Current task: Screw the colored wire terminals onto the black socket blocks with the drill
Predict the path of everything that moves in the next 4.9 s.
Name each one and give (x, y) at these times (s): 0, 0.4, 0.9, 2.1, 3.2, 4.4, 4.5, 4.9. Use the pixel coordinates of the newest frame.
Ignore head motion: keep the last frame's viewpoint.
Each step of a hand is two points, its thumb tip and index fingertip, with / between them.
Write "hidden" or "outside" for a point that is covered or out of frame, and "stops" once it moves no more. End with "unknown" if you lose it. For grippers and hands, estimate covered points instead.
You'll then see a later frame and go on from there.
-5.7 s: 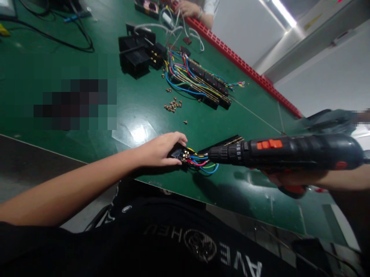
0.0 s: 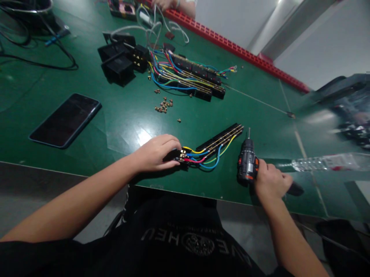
left hand: (180, 161)/(180, 151) (180, 161)/(181, 150) (179, 161)/(184, 154) (178, 162)/(184, 155) (183, 165)/(182, 158) stops
right hand: (261, 166)/(260, 164) (262, 172)/(264, 166) (257, 179)/(261, 164) (192, 149)/(192, 152) (194, 154)/(195, 156) (194, 156)/(196, 159) stops

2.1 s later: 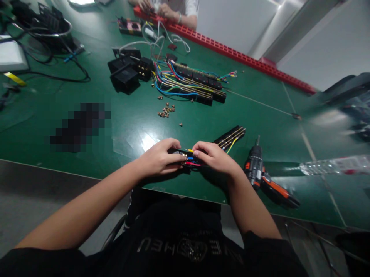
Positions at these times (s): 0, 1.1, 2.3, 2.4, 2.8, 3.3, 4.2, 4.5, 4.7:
left hand: (180, 165)/(185, 158) (184, 168)/(184, 161) (186, 168)/(184, 163) stops
right hand: (193, 152)/(193, 155) (195, 157)/(196, 159) (195, 159)/(198, 162) (195, 159)/(198, 163) (198, 159)/(197, 161) (195, 159)/(197, 163) stops

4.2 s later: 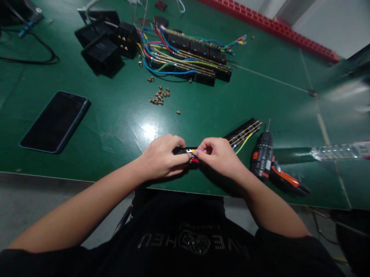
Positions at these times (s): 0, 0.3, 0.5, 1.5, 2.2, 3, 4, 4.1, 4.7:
left hand: (188, 164)/(186, 156) (188, 164)/(187, 156) (188, 164)/(187, 156) (188, 164)/(190, 156) (162, 111)/(161, 108) (190, 149)/(191, 147) (188, 152)/(194, 152) (189, 152)/(193, 151) (188, 155)/(192, 156)

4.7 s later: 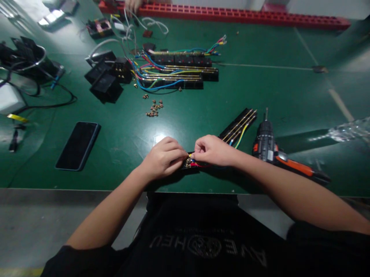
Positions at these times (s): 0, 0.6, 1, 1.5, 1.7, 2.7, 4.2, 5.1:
left hand: (184, 157)/(188, 157) (185, 170)/(187, 157) (186, 171)/(188, 158) stops

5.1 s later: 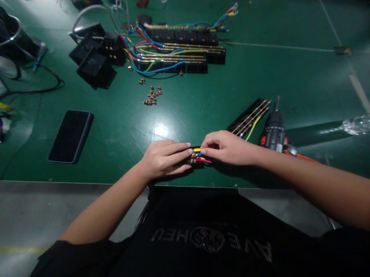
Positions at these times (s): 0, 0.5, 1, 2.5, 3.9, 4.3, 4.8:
left hand: (190, 166)/(192, 152) (191, 167)/(193, 153) (191, 167)/(193, 153) (192, 167)/(193, 153) (190, 171)/(194, 155) (191, 170)/(195, 157) (193, 173)/(194, 150)

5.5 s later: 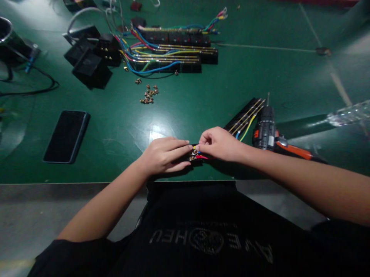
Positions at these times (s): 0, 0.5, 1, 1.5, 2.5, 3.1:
right hand: (196, 147)/(201, 151) (196, 148)/(200, 151) (197, 147)/(201, 150) (197, 147)/(201, 150) (197, 145)/(199, 147) (280, 155)/(287, 137)

